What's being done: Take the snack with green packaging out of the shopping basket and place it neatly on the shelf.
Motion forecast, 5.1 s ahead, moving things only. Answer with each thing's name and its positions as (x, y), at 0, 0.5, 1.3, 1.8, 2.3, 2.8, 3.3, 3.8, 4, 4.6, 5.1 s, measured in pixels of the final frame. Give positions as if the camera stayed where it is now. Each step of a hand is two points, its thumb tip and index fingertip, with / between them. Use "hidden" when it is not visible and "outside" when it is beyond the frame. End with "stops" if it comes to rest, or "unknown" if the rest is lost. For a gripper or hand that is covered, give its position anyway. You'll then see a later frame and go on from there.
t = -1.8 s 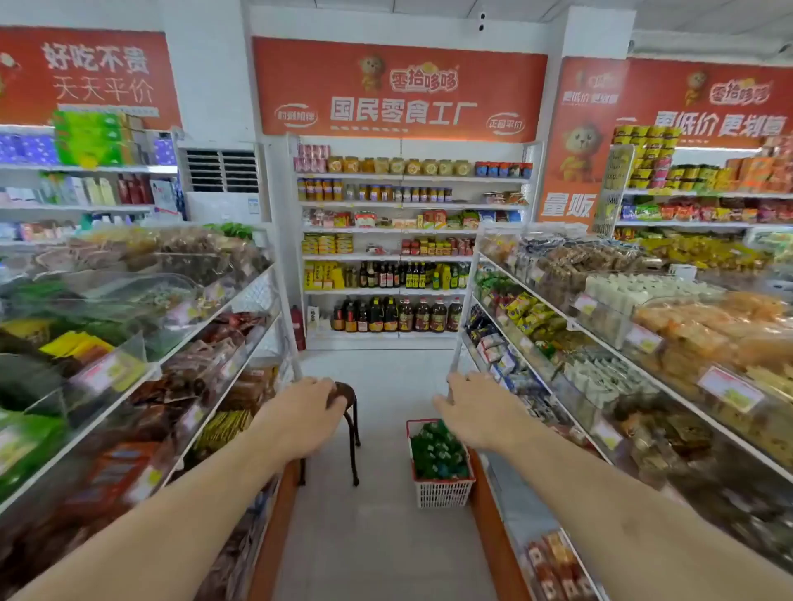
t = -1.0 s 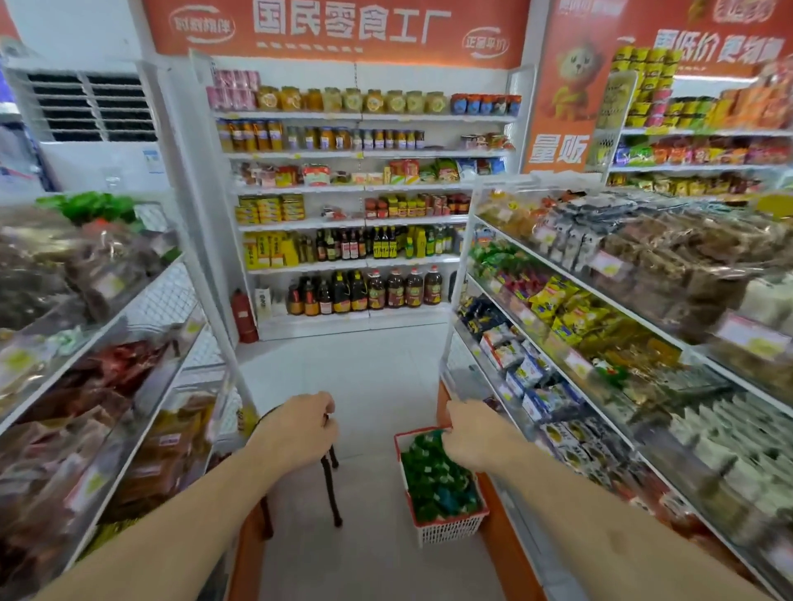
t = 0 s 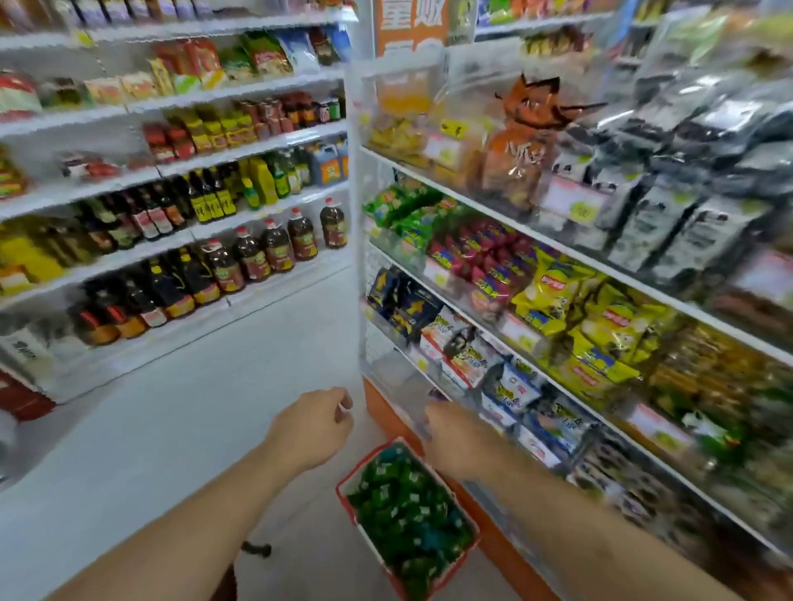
green snack packet: hidden hidden hidden hidden hidden (416, 502) (441, 502) (530, 539) (566, 520) (560, 538) (555, 536)
green snack packet: hidden hidden hidden hidden (423, 510) (427, 524) (455, 529) (554, 570) (588, 545) (583, 544) (581, 554)
left hand: (346, 411)/(351, 405) (394, 352)/(398, 353) (398, 439)/(397, 442) (374, 488)/(383, 488) (407, 509)/(423, 498) (413, 510)/(417, 499) (426, 510)/(442, 502) (517, 548)/(523, 530) (559, 544)/(554, 529) (546, 540)/(547, 530) (431, 527)/(435, 529)
right hand: (426, 433)/(426, 423) (439, 394)/(438, 396) (406, 483)/(403, 485) (382, 527)/(385, 530) (412, 497)/(433, 501) (415, 517)/(439, 515) (437, 516)/(447, 507) (536, 545)/(551, 557) (570, 531)/(574, 539) (570, 552)/(579, 553) (439, 561)/(439, 562)

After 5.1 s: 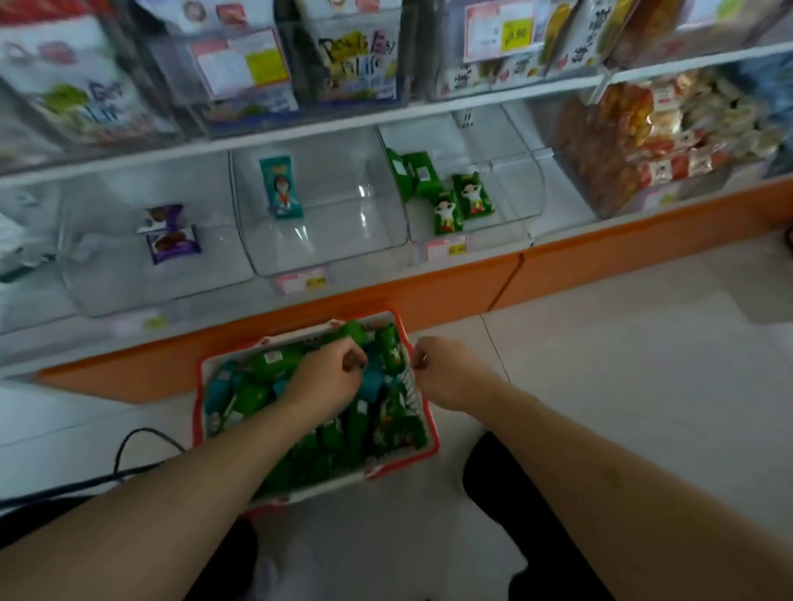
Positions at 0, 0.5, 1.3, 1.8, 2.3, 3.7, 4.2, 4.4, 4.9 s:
green snack packet: (400, 175) (400, 175) (400, 175) (395, 158) (402, 154) (399, 142) (395, 144) (388, 143) (388, 145)
green snack packet: (424, 174) (424, 174) (424, 174) (457, 141) (459, 145) (438, 134) (432, 137) stops
left hand: (360, 365)/(367, 360) (377, 405)/(387, 389) (421, 166)/(408, 164) (439, 200)/(418, 179) (433, 183)/(417, 174) (410, 146)/(398, 139) (416, 156)/(391, 150) (415, 154)/(387, 150) (417, 160)/(395, 154)
right hand: (414, 375)/(415, 375) (387, 439)/(386, 436) (421, 193)/(422, 163) (477, 127)/(466, 135) (461, 147)/(464, 150) (421, 150)/(423, 130) (431, 156)/(436, 144) (423, 153)/(427, 144) (424, 159)/(433, 140)

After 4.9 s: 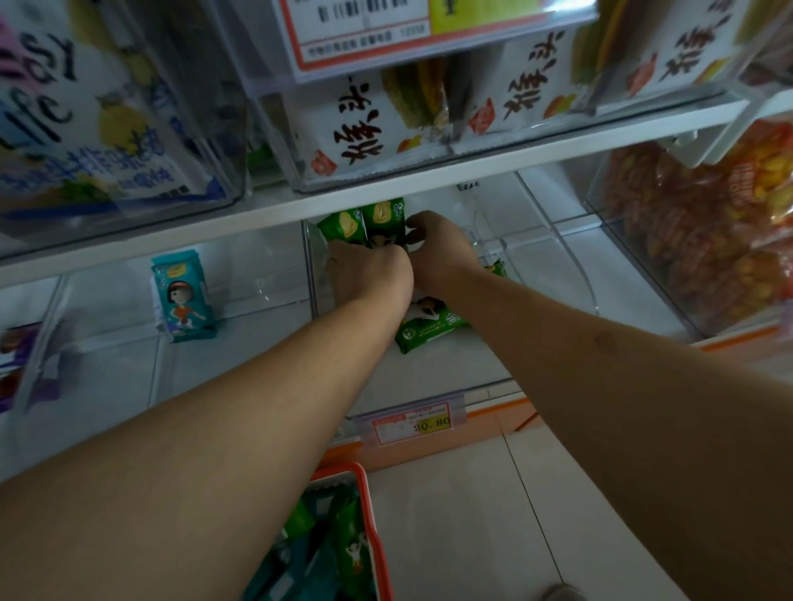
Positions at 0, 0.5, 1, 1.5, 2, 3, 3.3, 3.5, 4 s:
green snack packet: (429, 323) (429, 323) (429, 323) (424, 294) (401, 265) (428, 230) (438, 214) stops
green snack packet: (496, 270) (496, 270) (496, 270) (489, 331) (453, 266) (470, 210) stops
left hand: (377, 255)/(347, 243) (377, 243)/(328, 197) (423, 299)/(396, 253) (416, 332)/(395, 301) (427, 282)/(394, 268) (417, 251)/(411, 246) (441, 250)/(433, 233) (442, 252)/(438, 250) (401, 252)/(354, 246)
right hand: (393, 249)/(411, 218) (380, 269)/(408, 184) (450, 283)/(455, 265) (482, 310)/(462, 280) (428, 254)/(455, 223) (460, 225)/(489, 203) (471, 230)/(479, 232) (462, 236)/(461, 246) (426, 259)/(426, 243)

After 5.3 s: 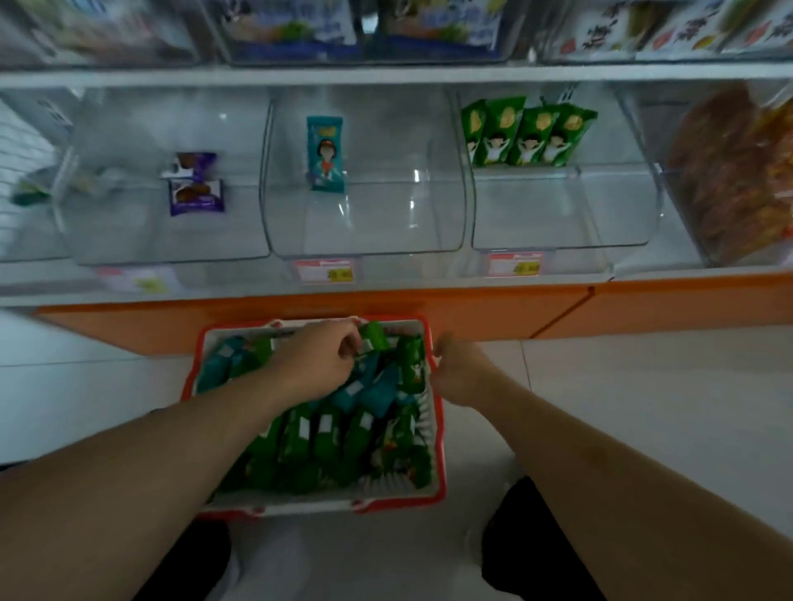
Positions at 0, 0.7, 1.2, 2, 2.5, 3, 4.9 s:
red and white shopping basket: (317, 415) (408, 414) (490, 414) (487, 399) stops
green snack packet: hidden (372, 337) (477, 337) (504, 329) (594, 253) (532, 178) (468, 140)
green snack packet: (372, 337) (372, 337) (372, 337) (563, 331) (705, 256) (593, 155) (493, 145)
left hand: (349, 357)/(361, 347) (348, 382)/(373, 348) (468, 355)/(479, 321) (510, 315)/(499, 312) (619, 230)/(606, 245) (539, 178)/(547, 158) (529, 145)/(512, 146)
right hand: (427, 368)/(432, 365) (524, 395)/(531, 380) (609, 390)/(628, 382) (564, 321)/(570, 325) (736, 244)/(692, 246) (585, 162)/(602, 140) (502, 161)/(518, 149)

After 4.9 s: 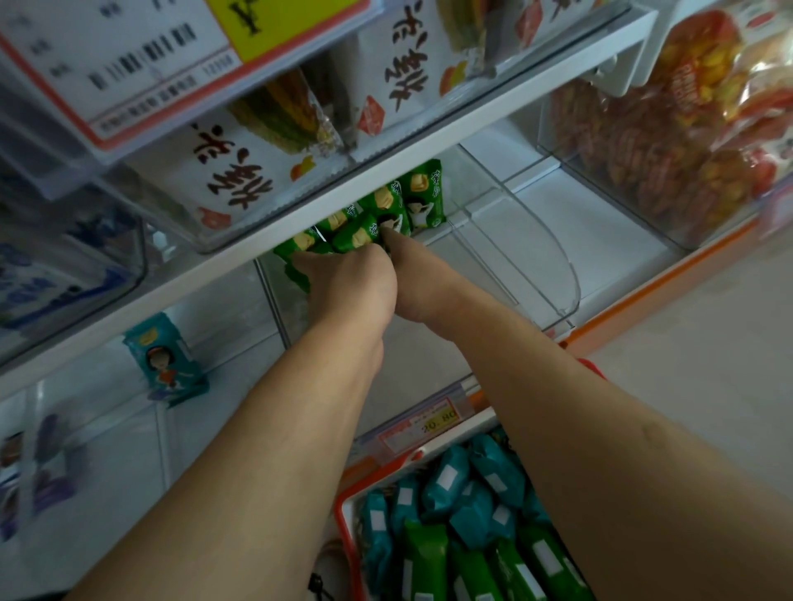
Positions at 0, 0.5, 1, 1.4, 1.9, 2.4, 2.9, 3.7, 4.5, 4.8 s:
green snack packet: hidden hidden hidden (471, 586) outside (524, 507) (407, 303) (419, 318) (401, 273) (397, 257)
green snack packet: hidden hidden hidden (516, 577) outside (669, 453) (461, 267) (438, 278) (451, 243) (452, 229)
green snack packet: hidden hidden hidden hidden hidden (404, 547) (354, 316) (365, 318) hidden hidden
green snack packet: hidden hidden hidden hidden hidden (721, 568) (579, 433) (480, 338) (462, 338) (462, 338)
left hand: (368, 253)/(355, 256) (391, 266)/(375, 242) (481, 582)/(451, 542) outside/(457, 560) outside/(479, 572) (599, 503)/(512, 398) (411, 259)/(391, 266) (445, 335)/(394, 323) (427, 277)/(387, 257) (443, 279)/(399, 256)
right hand: (356, 275)/(375, 242) (435, 280)/(411, 261) (557, 558)/(554, 553) outside/(529, 530) outside/(539, 590) (680, 530)/(604, 436) (433, 291)/(435, 258) (429, 309)/(450, 298) (432, 253)/(431, 248) (434, 240)/(433, 238)

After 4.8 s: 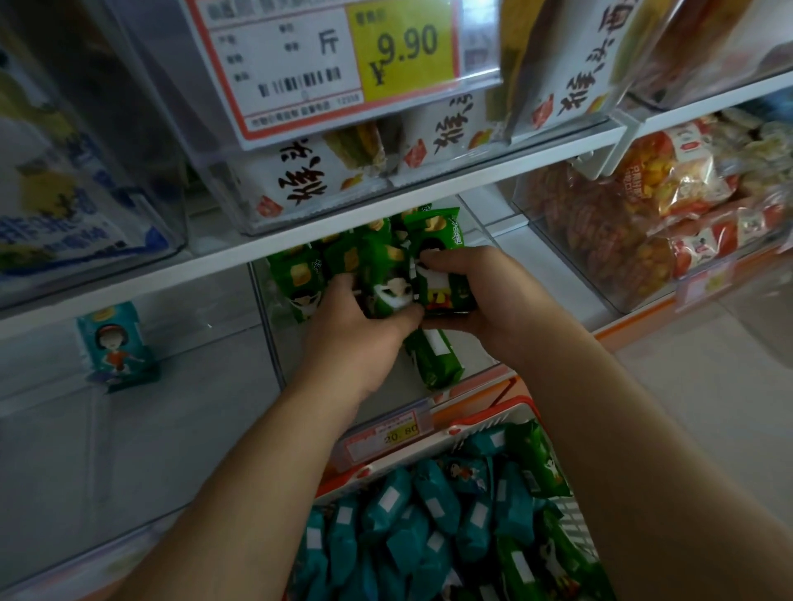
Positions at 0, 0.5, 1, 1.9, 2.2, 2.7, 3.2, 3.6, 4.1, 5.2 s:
green snack packet: (387, 275) (358, 275) (389, 261) (405, 260) (403, 255) (395, 252) (398, 249) (395, 248) stops
green snack packet: (439, 259) (409, 258) (433, 237) (440, 238) (444, 243) (441, 244) (423, 250) (435, 233) stops
green snack packet: hidden hidden hidden hidden hidden hidden (357, 393) (357, 393) (357, 393) (378, 321)
green snack packet: (435, 356) (435, 356) (435, 356) hidden hidden hidden hidden hidden (439, 331) (428, 308)
left hand: (426, 302)/(387, 274) (385, 289)/(351, 276) (397, 278)/(378, 260) (402, 272)/(395, 237) (384, 270)/(388, 236) (389, 274)/(380, 221) (398, 274)/(391, 217) (397, 274)/(389, 221) (384, 309)/(384, 270) (392, 322)/(367, 305)
right hand: (423, 265)/(419, 264) (394, 273)/(422, 264) (421, 268)/(449, 244) (416, 286)/(426, 209) (410, 289)/(428, 238) (418, 287)/(442, 211) (430, 267)/(427, 245) (402, 275)/(417, 223) (433, 297)/(441, 263) (394, 302)/(408, 277)

